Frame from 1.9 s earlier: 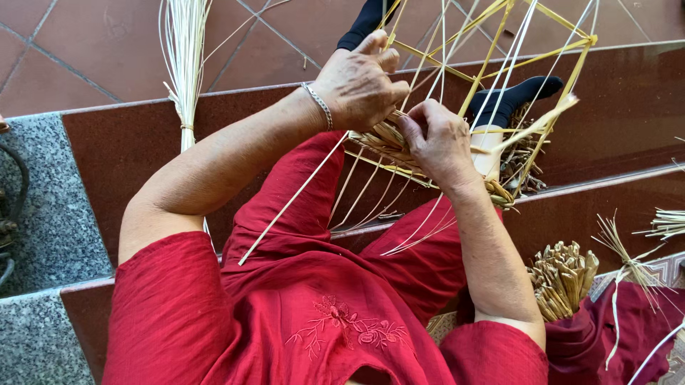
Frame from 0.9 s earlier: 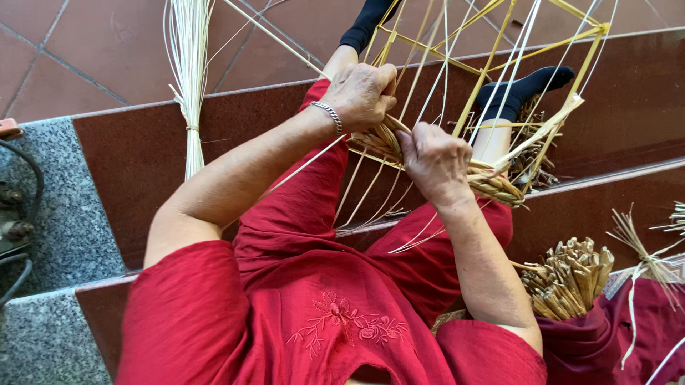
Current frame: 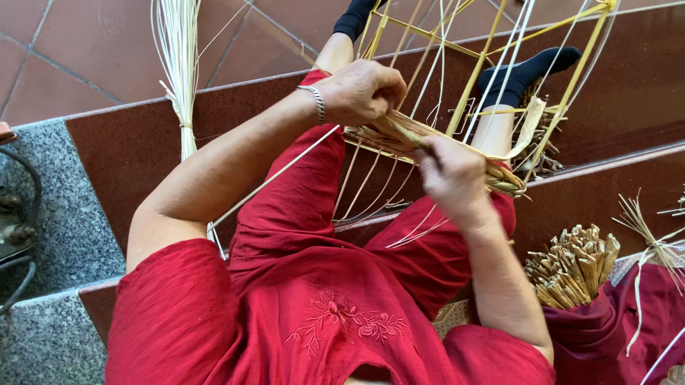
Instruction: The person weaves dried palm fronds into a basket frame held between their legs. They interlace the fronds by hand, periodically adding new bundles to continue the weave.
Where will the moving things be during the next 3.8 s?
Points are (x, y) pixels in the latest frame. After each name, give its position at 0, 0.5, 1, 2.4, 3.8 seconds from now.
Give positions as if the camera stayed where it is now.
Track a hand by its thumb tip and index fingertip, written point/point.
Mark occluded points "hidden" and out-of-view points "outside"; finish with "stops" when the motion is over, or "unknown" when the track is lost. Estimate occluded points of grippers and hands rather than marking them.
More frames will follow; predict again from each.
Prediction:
basket frame with woven band: (449, 107) (437, 115) (447, 111) (452, 118) (440, 111)
dried palm frond strip: (514, 148) (508, 89) (511, 152) (533, 170) (439, 143)
left hand: (383, 101)/(395, 101) (389, 119)/(402, 112) (413, 104)/(408, 98) (415, 83)/(398, 91) (399, 104)/(404, 109)
right hand: (417, 154)/(417, 151) (448, 73)/(451, 81) (447, 129)/(447, 135) (506, 150)/(498, 144) (427, 152)/(439, 144)

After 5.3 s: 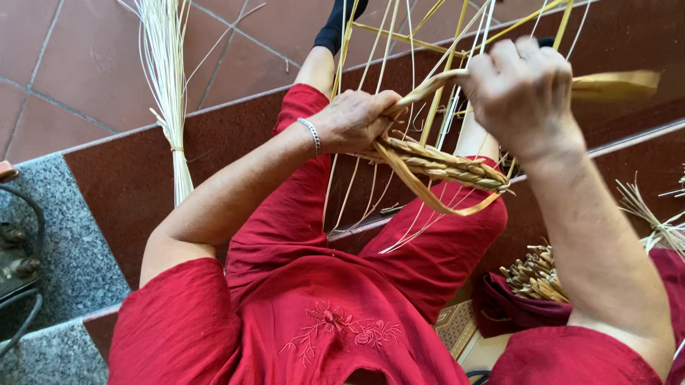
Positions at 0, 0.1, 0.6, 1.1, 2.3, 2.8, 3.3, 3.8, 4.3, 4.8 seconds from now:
dried palm frond strip: (514, 80) (539, 76) (476, 146) (440, 142) (478, 176) (448, 127) (566, 150) (457, 144) (455, 172) (518, 112)
left hand: (394, 120)/(398, 110) (393, 122)/(397, 111) (388, 130)/(395, 109) (381, 126)/(382, 109) (400, 62)/(410, 38) (400, 142)/(410, 129) (423, 133)/(408, 125) (396, 141)/(394, 130) (392, 116)/(401, 63) (403, 135)/(422, 116)
right hand: (459, 67)/(483, 74) (456, 63)/(478, 72) (474, 146)/(469, 163) (432, 126)/(430, 141) (414, 166)/(420, 162) (460, 115)/(461, 121) (462, 133)/(469, 124) (412, 135)/(435, 132) (448, 176)/(465, 158) (513, 107)/(514, 101)

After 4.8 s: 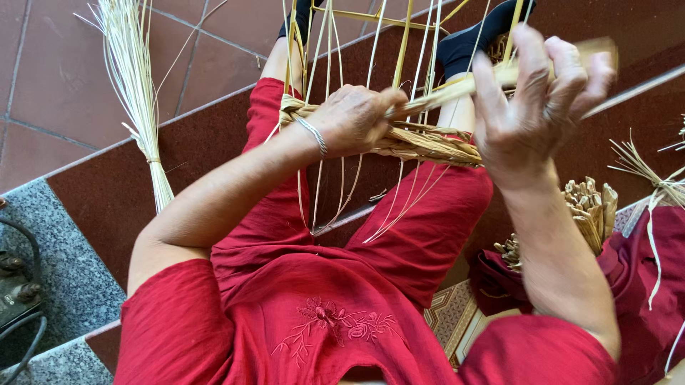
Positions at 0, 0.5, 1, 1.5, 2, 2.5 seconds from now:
dried palm frond strip: (492, 80) (391, 49) (495, 123) (497, 145) (470, 136) (473, 170)
left hand: (379, 118)/(397, 96) (382, 113)/(385, 113) (402, 105)/(381, 103) (395, 102)/(387, 86) (385, 119)/(404, 109) (427, 136)/(420, 104)
right hand: (485, 75)/(484, 68) (406, 82)/(405, 64) (460, 126)/(441, 147) (453, 161)/(453, 150) (454, 119)/(460, 120) (455, 126)/(457, 133)

